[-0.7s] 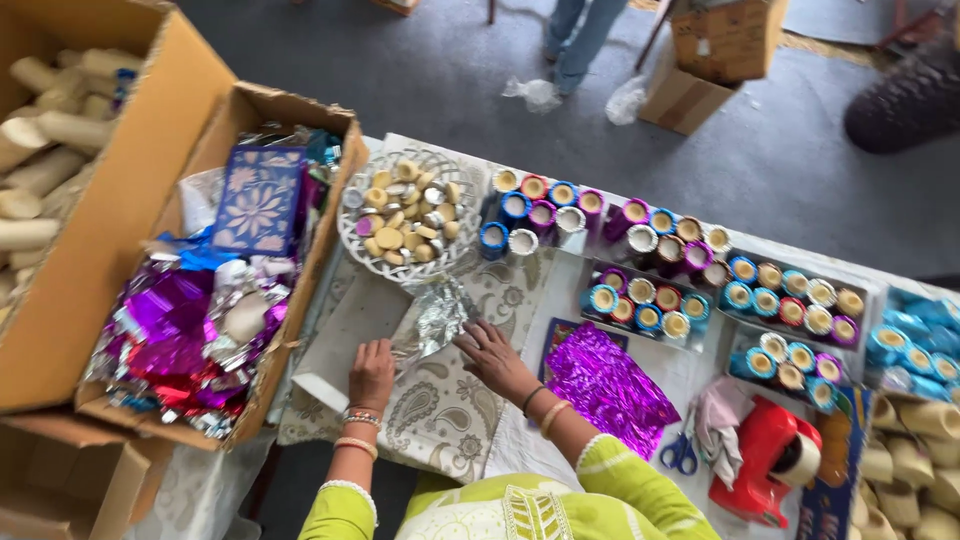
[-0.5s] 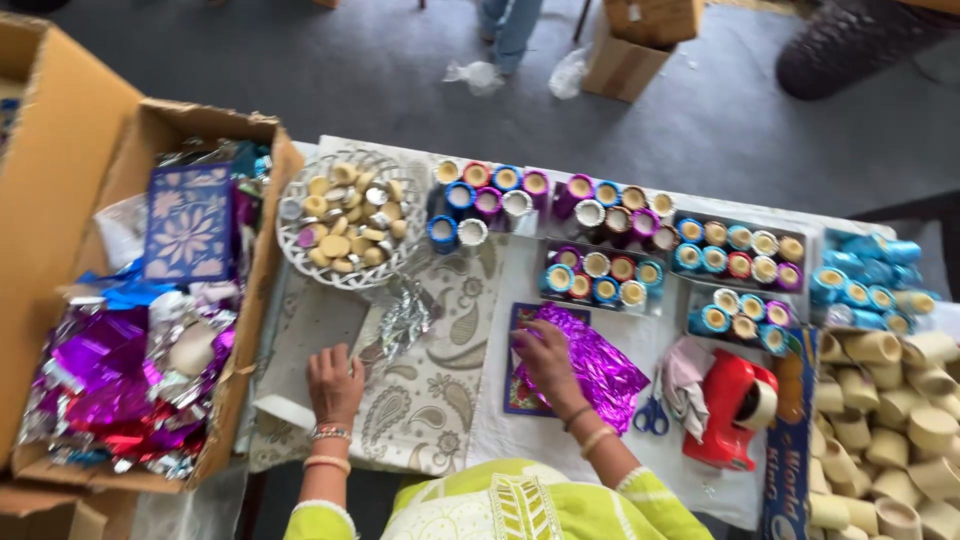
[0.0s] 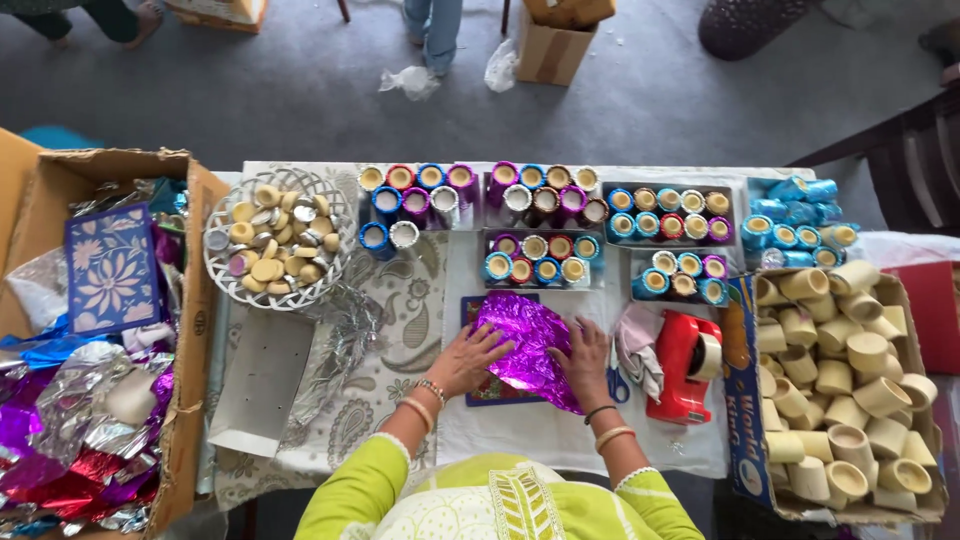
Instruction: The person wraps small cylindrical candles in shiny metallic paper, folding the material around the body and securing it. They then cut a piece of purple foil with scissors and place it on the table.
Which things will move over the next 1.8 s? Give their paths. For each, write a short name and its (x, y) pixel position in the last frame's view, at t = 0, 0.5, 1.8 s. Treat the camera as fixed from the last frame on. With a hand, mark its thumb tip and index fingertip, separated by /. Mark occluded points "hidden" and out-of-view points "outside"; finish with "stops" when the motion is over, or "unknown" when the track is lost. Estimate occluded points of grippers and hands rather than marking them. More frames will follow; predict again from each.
left hand: (487, 365)/(507, 339) (458, 392)/(465, 387) (482, 415)/(485, 386)
right hand: (550, 350)/(563, 319) (548, 389)/(543, 363) (534, 386)/(528, 364)

